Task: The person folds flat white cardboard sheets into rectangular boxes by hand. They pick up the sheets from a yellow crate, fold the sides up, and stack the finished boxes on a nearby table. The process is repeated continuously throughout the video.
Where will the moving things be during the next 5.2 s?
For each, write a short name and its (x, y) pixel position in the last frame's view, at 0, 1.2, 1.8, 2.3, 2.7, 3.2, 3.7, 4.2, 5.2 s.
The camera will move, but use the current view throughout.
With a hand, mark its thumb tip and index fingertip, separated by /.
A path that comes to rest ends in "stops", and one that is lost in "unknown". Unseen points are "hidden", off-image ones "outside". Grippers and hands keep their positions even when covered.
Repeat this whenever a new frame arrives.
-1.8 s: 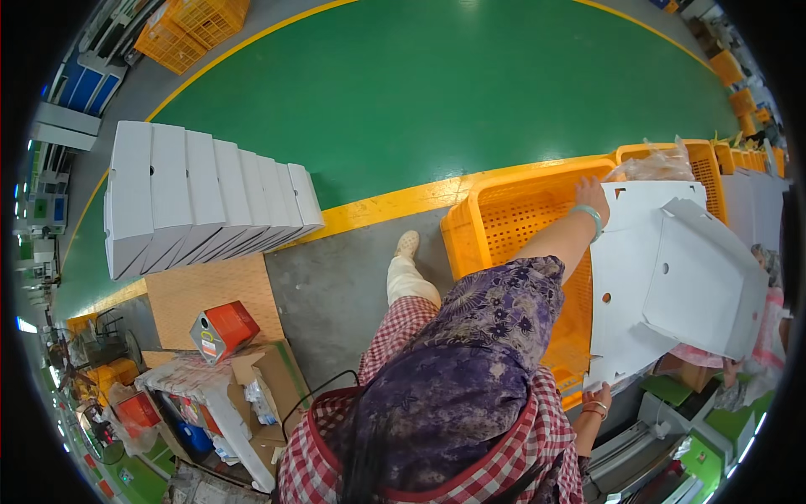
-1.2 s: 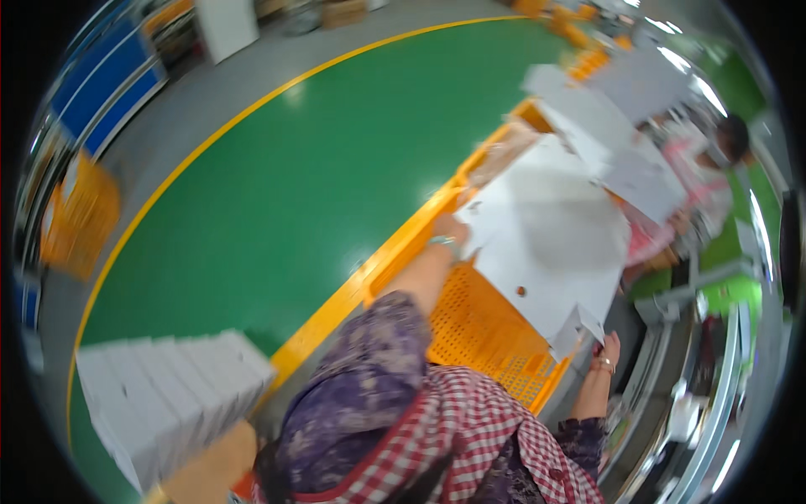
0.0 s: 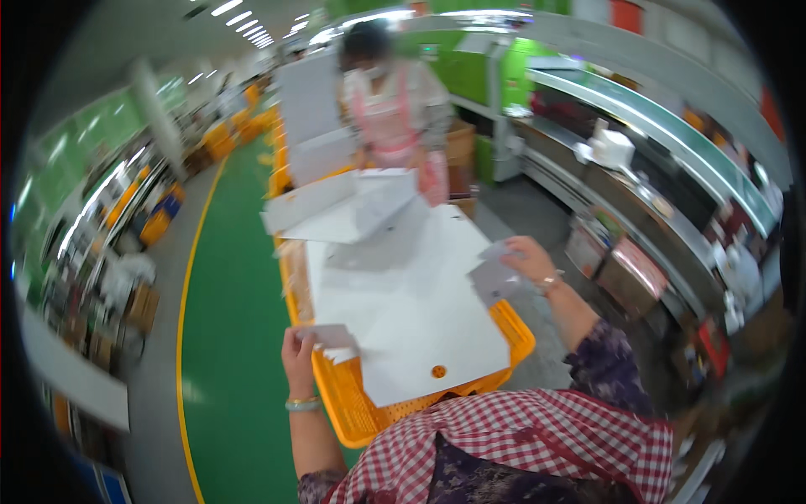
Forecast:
white cardboard box blank: (405, 302) (423, 319) (423, 318) (430, 354) (397, 362) (364, 365) (383, 350) (371, 356) (396, 375)
left hand: (312, 335)/(311, 331) (376, 325)/(370, 320) (388, 338)/(382, 330) (418, 400)/(407, 397) (389, 423)/(379, 427) (361, 445)/(355, 436) (349, 438)/(341, 438) (313, 414)/(308, 407) (312, 473)/(248, 412)
right hand: (505, 258)/(508, 251) (442, 271)/(440, 258) (448, 306)/(444, 298) (474, 390)/(481, 381) (483, 388)/(495, 378) (475, 391)/(475, 384) (448, 410)/(450, 411) (456, 403)/(458, 399) (520, 301)/(500, 296)

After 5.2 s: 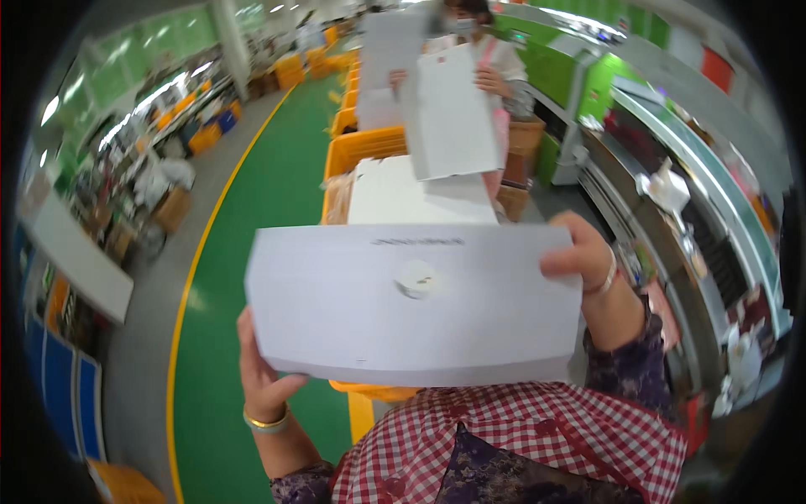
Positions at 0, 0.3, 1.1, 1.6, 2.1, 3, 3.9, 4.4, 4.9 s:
white cardboard box blank: (416, 302) (449, 278) (418, 287) (403, 325) (399, 320) (407, 354) (413, 372) (484, 390) (420, 301)
left hand: (301, 380)/(261, 307) (250, 335)/(262, 278) (281, 288)/(297, 270) (337, 314)/(341, 309) (354, 340)/(338, 302) (357, 345)/(344, 341) (290, 379)/(262, 372) (204, 422)/(197, 428) (381, 396)/(370, 396)
right hand: (547, 269)/(530, 261) (568, 227)/(531, 216) (500, 277)/(502, 207) (453, 317)/(456, 285) (451, 317)/(450, 290) (460, 337)/(458, 319) (526, 344)/(521, 334) (549, 346)/(536, 337) (473, 377)/(477, 375)

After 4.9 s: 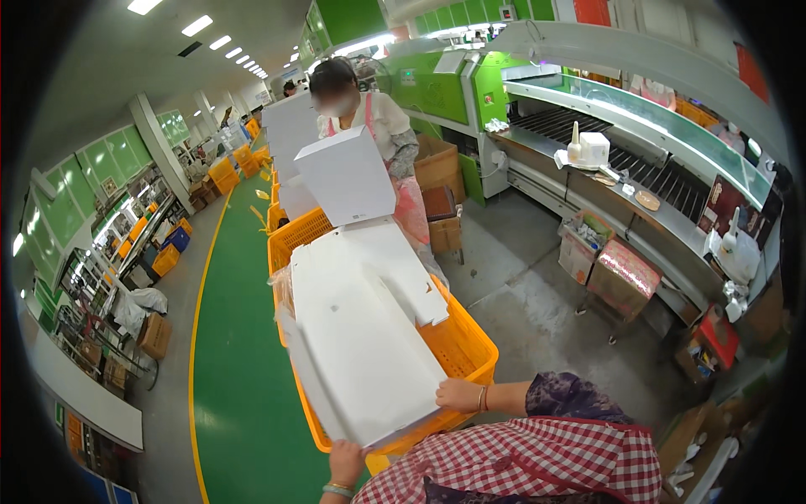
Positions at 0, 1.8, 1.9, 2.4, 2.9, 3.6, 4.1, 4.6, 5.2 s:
white cardboard box blank: (365, 359) (373, 361) (372, 363) (375, 369) (373, 372) (369, 371) (365, 374) (370, 379) (321, 388)
left hand: (367, 451)/(356, 454) (385, 451)/(380, 447) (384, 451)/(379, 447) (380, 463)/(371, 459) (378, 465)/(369, 462) (379, 458)/(372, 453) (385, 466)/(379, 469) (385, 456)/(380, 456) (379, 370)/(372, 365)
right hand: (442, 408)/(446, 405) (454, 418)/(454, 415) (456, 418)/(457, 416) (467, 419)/(461, 415) (465, 421)/(461, 413) (464, 416)/(462, 412) (464, 415)/(467, 412) (445, 421)/(450, 418) (364, 475)/(352, 473)

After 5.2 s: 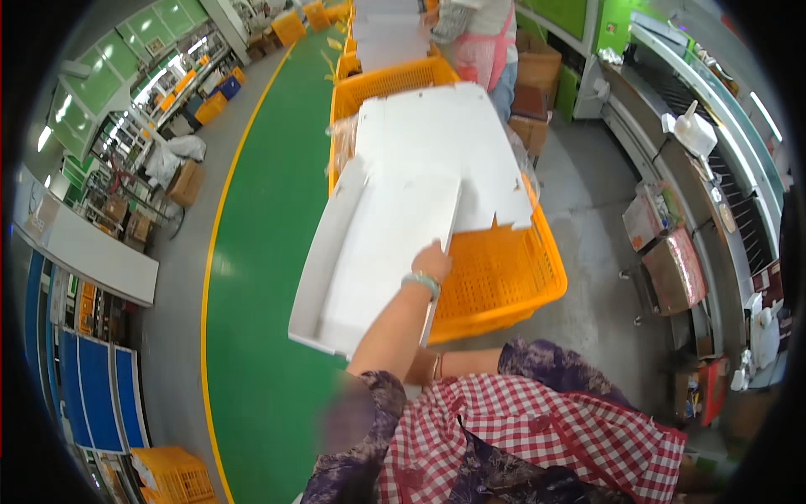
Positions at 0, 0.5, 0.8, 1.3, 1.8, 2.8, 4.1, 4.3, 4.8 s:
white cardboard box blank: (375, 258) (321, 157) (344, 234) (413, 369) (408, 393) (420, 408) (493, 414) (485, 420) (464, 403)
left hand: (445, 255)/(437, 247) (250, 284)/(254, 265) (245, 335)/(247, 309) (279, 385)/(273, 367) (352, 384)/(343, 370) (371, 375)/(369, 366) (447, 376)/(459, 358) (458, 381)/(462, 368) (425, 369)/(418, 357)
right hand: (390, 373)/(377, 367) (534, 189)/(527, 181) (502, 111)/(488, 89) (493, 240)/(500, 234) (475, 327)/(474, 304) (451, 346)/(454, 321) (506, 355)/(501, 334) (500, 385)/(501, 365) (521, 376)/(519, 330)

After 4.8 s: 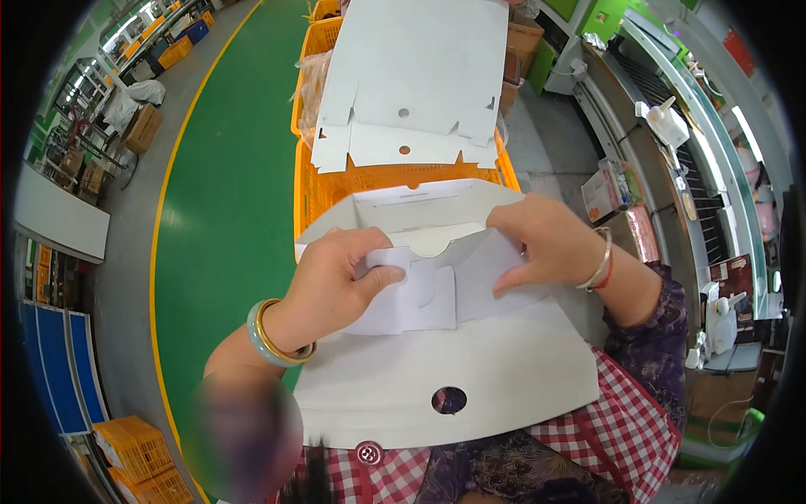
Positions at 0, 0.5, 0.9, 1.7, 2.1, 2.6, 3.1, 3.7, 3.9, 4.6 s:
white cardboard box blank: (441, 315) (419, 298) (381, 182) (368, 205) (352, 197) (363, 184) (383, 204) (383, 157) (391, 206) (389, 195)
left hand: (396, 273)/(389, 259) (326, 252)/(315, 245) (231, 147)/(231, 153) (225, 245)/(217, 214) (236, 321)/(230, 281) (241, 258)/(219, 215) (246, 200)/(263, 188) (231, 248)/(235, 236) (299, 266)/(299, 268) (339, 276)/(333, 262)
right hand: (501, 287)/(499, 235) (477, 253)/(485, 228) (465, 97)/(460, 97) (478, 204)/(481, 175) (472, 194)/(471, 163) (486, 176)/(476, 126) (480, 162)/(463, 130) (455, 267)/(469, 258) (443, 282)/(450, 277) (427, 282)/(426, 277)

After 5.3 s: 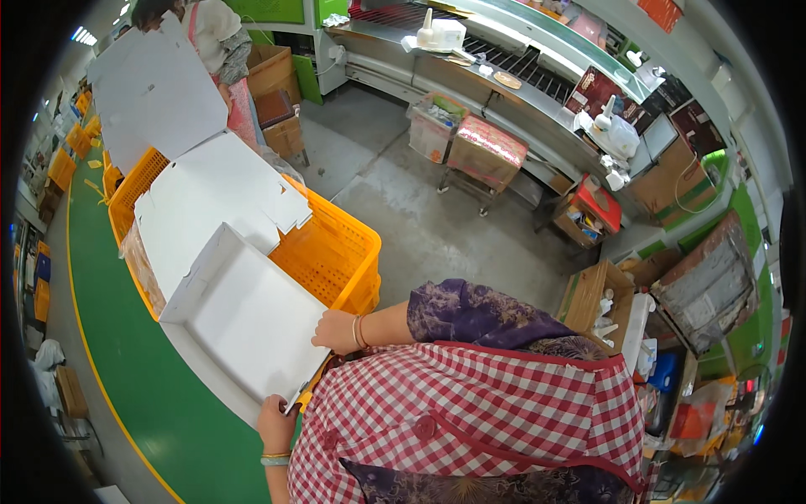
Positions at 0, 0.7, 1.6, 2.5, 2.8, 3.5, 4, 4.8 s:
left hand: (298, 409)/(283, 407) (284, 412)/(279, 412) (281, 423)/(275, 419) (294, 433)/(287, 430) (286, 414)/(279, 412) (310, 393)/(306, 399) (302, 385)/(300, 393) outside
right hand: (333, 347)/(326, 344) (335, 354)/(337, 336) (342, 351)/(345, 337) (349, 346)/(352, 339) (343, 338)/(344, 334) (345, 337)/(342, 334) (337, 327)/(340, 317) outside

